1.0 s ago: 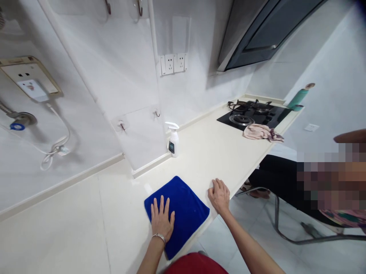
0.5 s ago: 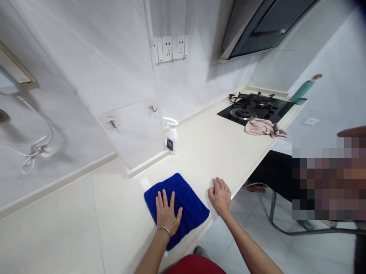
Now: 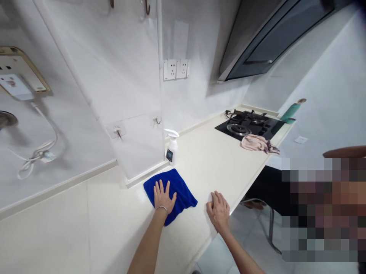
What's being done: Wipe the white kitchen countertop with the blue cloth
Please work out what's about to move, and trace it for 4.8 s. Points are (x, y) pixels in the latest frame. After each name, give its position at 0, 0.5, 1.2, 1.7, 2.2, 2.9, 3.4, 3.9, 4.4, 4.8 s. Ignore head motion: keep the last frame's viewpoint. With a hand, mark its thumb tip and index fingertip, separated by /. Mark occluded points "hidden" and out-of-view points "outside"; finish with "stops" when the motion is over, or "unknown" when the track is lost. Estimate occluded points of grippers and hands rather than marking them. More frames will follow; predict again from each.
blue cloth: (170, 195) (156, 204) (146, 240) (156, 215) (164, 197) (165, 193) (147, 218) (80, 259) (84, 269) (128, 273)
left hand: (174, 193)/(168, 181) (157, 205)/(153, 193) (156, 233)/(156, 216) (170, 209)/(167, 192) (177, 194)/(174, 181) (177, 192)/(174, 180) (159, 212)/(158, 198) (99, 235)/(93, 223) (105, 252)/(94, 238) (144, 266)/(141, 243)

